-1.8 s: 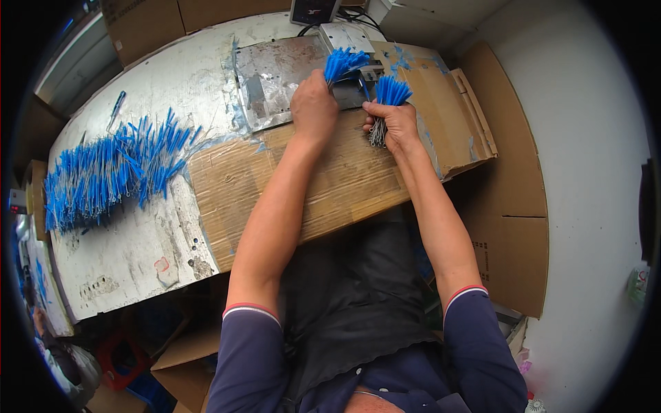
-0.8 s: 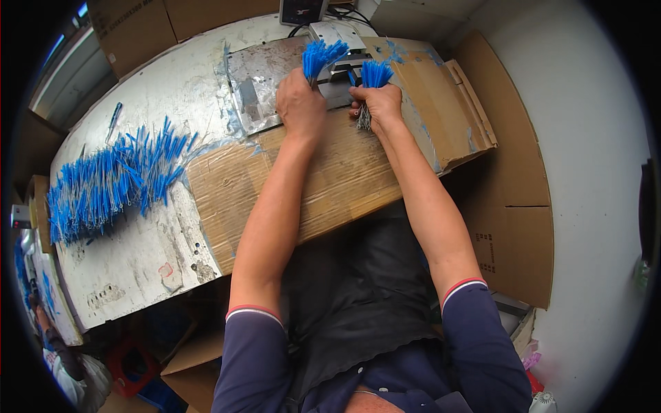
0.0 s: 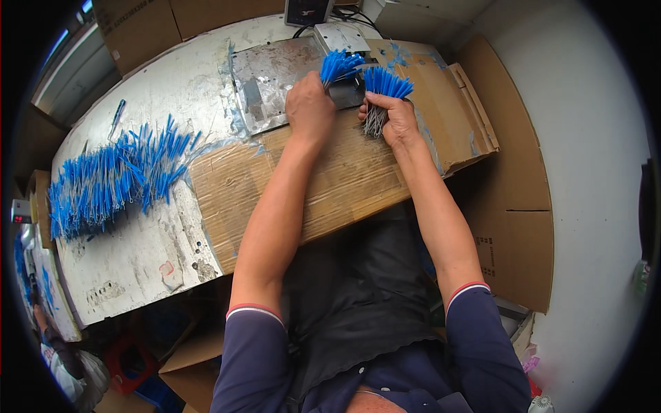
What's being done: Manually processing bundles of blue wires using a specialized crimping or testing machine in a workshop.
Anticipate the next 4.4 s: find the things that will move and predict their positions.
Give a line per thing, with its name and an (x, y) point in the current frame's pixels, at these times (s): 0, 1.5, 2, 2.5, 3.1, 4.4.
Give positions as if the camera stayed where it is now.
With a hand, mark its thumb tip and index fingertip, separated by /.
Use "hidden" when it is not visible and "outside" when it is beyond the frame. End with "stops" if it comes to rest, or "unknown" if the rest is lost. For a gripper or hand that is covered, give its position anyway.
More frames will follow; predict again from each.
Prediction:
bundle of blue-tipped wires: (333, 70) (304, 63) (316, 62) (335, 69) (325, 64) (338, 69)
left hand: (323, 85)/(319, 82) (315, 71)/(317, 74) (317, 78)/(310, 77) (327, 85)/(323, 79) (313, 87)/(313, 82) (323, 88)/(323, 82)

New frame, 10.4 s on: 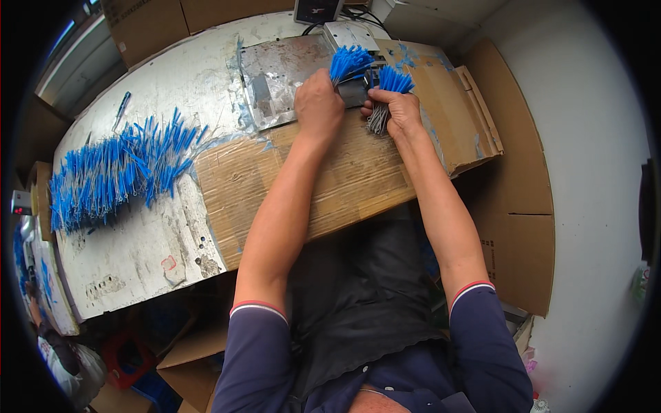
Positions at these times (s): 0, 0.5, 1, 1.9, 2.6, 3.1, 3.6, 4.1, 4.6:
bundle of blue-tipped wires: (344, 66) (347, 69) (333, 59) (345, 68) (326, 58) (321, 58) (306, 57) (311, 57) (332, 59)
left hand: (332, 84)/(330, 79) (329, 88)/(329, 83) (324, 80)/(322, 77) (330, 86)/(330, 81) (331, 71)/(327, 66) (333, 70)/(332, 72) (321, 69)/(319, 67) (323, 70)/(316, 68) (330, 75)/(324, 73)
right hand: (372, 89)/(375, 91) (368, 95)/(372, 97) (365, 87)/(368, 90) (376, 89)/(377, 89) (359, 91)/(360, 89) (357, 96)/(361, 90) (365, 95)/(370, 92) (367, 91)/(372, 90) (379, 88)/(384, 88)

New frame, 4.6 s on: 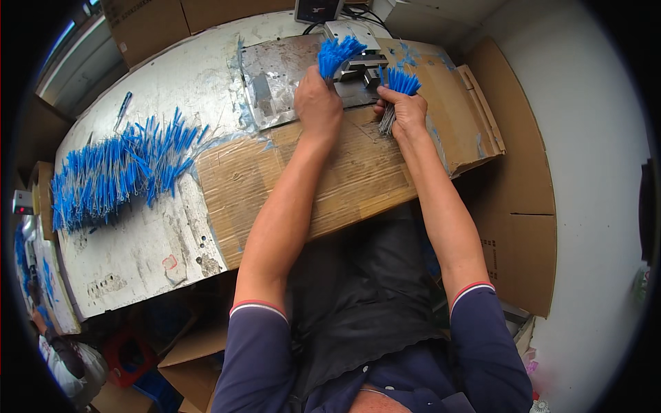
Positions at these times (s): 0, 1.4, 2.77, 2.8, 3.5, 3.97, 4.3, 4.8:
bundle of blue-tipped wires: (333, 59) (334, 63) (308, 54) (307, 54) (319, 58) (335, 60) (342, 64) (343, 66)
bundle of blue-tipped wires: (397, 94) (390, 95) (387, 93) (386, 92) (386, 84) (398, 95) (398, 97) (394, 99)
left hand: (331, 75)/(325, 72) (326, 81)/(322, 77) (317, 70)/(316, 70) (317, 69)/(315, 70) (320, 74)/(313, 72) (332, 76)/(324, 74) (327, 83)/(328, 80) (327, 88)/(329, 83)
right hand: (380, 87)/(385, 87) (372, 94)/(376, 96) (373, 102)/(377, 106) (372, 97)/(377, 101) (369, 89)/(375, 92) (379, 90)/(384, 87) (385, 89)/(387, 89) (379, 91)/(383, 90)

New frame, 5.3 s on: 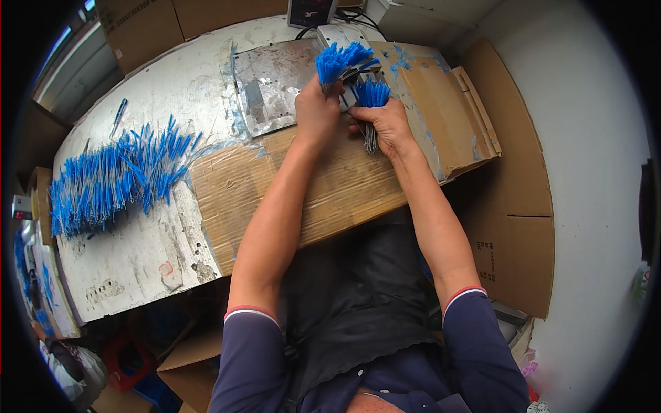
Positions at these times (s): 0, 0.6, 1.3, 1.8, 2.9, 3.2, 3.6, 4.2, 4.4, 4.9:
bundle of blue-tipped wires: (334, 68) (315, 63) (338, 70) (343, 74) (324, 65) (312, 62) (316, 63) (334, 69) (341, 72) (322, 65)
bundle of blue-tipped wires: (372, 106) (379, 93) (386, 99) (386, 102) (376, 106) (380, 95) (381, 94) (382, 102) (385, 101) (379, 96)
left hand: (340, 85)/(338, 80) (321, 78)/(320, 77) (325, 90)/(324, 84) (329, 91)/(327, 86) (332, 82)/(331, 76) (321, 76)/(321, 76) (317, 81)/(311, 77) (328, 85)/(321, 84) (326, 91)/(326, 86) (314, 88)/(312, 84)
right hand: (352, 109)/(356, 102) (360, 94)/(365, 93) (373, 89)/(377, 90) (373, 94)/(374, 97) (353, 110)/(359, 104) (362, 94)/(367, 94) (364, 91)/(367, 94) (365, 98)/(368, 98) (368, 97)/(371, 96) (362, 92)/(366, 93)

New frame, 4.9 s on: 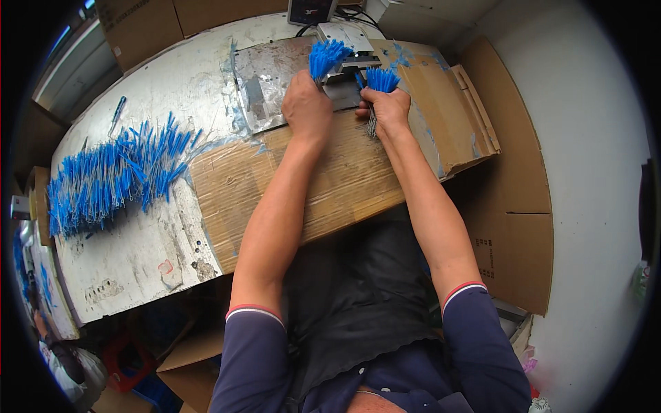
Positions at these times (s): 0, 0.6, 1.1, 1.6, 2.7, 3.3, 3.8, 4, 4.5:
bundle of blue-tipped wires: (322, 62) (338, 68) (341, 70) (326, 62) (343, 72) (321, 62) (332, 64) (336, 67) (342, 72)
left hand: (314, 85)/(313, 81) (323, 90)/(324, 84) (324, 88)/(324, 83) (311, 83)/(312, 79) (325, 90)/(324, 84) (320, 82)/(315, 78) (323, 83)/(320, 81) (327, 83)/(320, 82) (326, 92)/(323, 88)

